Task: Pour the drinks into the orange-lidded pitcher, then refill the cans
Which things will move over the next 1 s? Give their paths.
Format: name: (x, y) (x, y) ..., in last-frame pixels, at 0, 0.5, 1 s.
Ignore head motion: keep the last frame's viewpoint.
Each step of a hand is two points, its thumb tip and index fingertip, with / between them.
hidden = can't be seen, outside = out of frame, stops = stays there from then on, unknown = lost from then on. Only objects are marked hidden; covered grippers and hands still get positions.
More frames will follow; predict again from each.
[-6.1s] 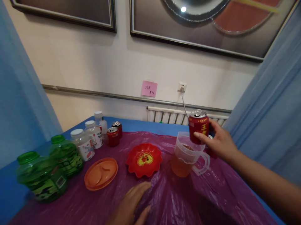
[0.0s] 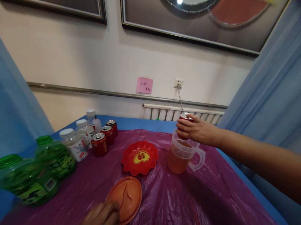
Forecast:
red drink can: (185, 125) (187, 125) (187, 115)
right hand: (184, 134)/(179, 133) (187, 131)/(180, 130) (183, 125)/(185, 112)

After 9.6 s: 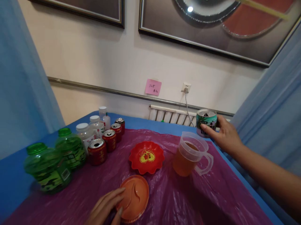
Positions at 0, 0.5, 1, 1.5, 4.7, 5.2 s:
teal drink can: (206, 122) (136, 195) (89, 173) (91, 170) (91, 163) (91, 163)
orange pitcher lid: (133, 198) (133, 198) (133, 198) (133, 200) (190, 140) (193, 138)
right hand: (199, 128)/(203, 122) (132, 215)/(137, 183) (148, 217)/(141, 201) (146, 212)/(143, 213) (186, 144)/(187, 133) (216, 152)/(218, 150)

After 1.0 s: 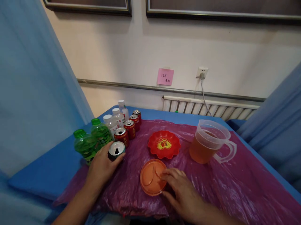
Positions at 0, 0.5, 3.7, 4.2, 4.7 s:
teal drink can: (117, 153) (117, 151) (117, 145) stops
orange pitcher lid: (154, 177) (154, 175) (206, 126) (210, 124) (210, 124)
right hand: (167, 189)/(160, 177) (165, 186)/(163, 186) (202, 130)/(202, 119) (236, 139)/(239, 137) (240, 145)/(244, 144)

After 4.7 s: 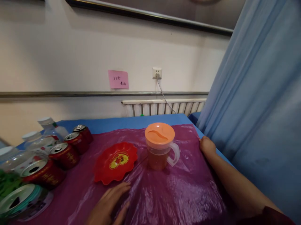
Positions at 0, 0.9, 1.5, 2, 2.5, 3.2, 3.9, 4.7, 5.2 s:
orange pitcher lid: (159, 133) (159, 133) (160, 132) (160, 131) (161, 131) (157, 128) (147, 122) (155, 131) (157, 134)
clear plastic pitcher: (159, 150) (159, 150) (159, 149) (159, 148) (161, 147) (159, 144) (150, 139) (156, 148) (157, 152)

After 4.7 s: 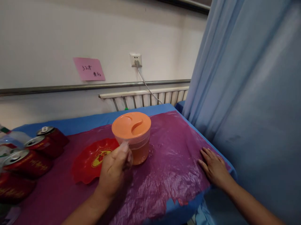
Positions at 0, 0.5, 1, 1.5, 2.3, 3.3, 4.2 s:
teal drink can: outside outside outside outside outside outside (94, 173)
left hand: (126, 145)/(124, 165) (126, 148)/(126, 167) (141, 137)/(143, 149) (153, 137)/(154, 140) outside outside (86, 187)/(75, 160)
right hand: (199, 159)/(198, 150) (208, 162)/(209, 154) (193, 173)/(193, 162) (182, 181)/(179, 170) (117, 221)/(110, 209) outside (89, 189)/(103, 161)

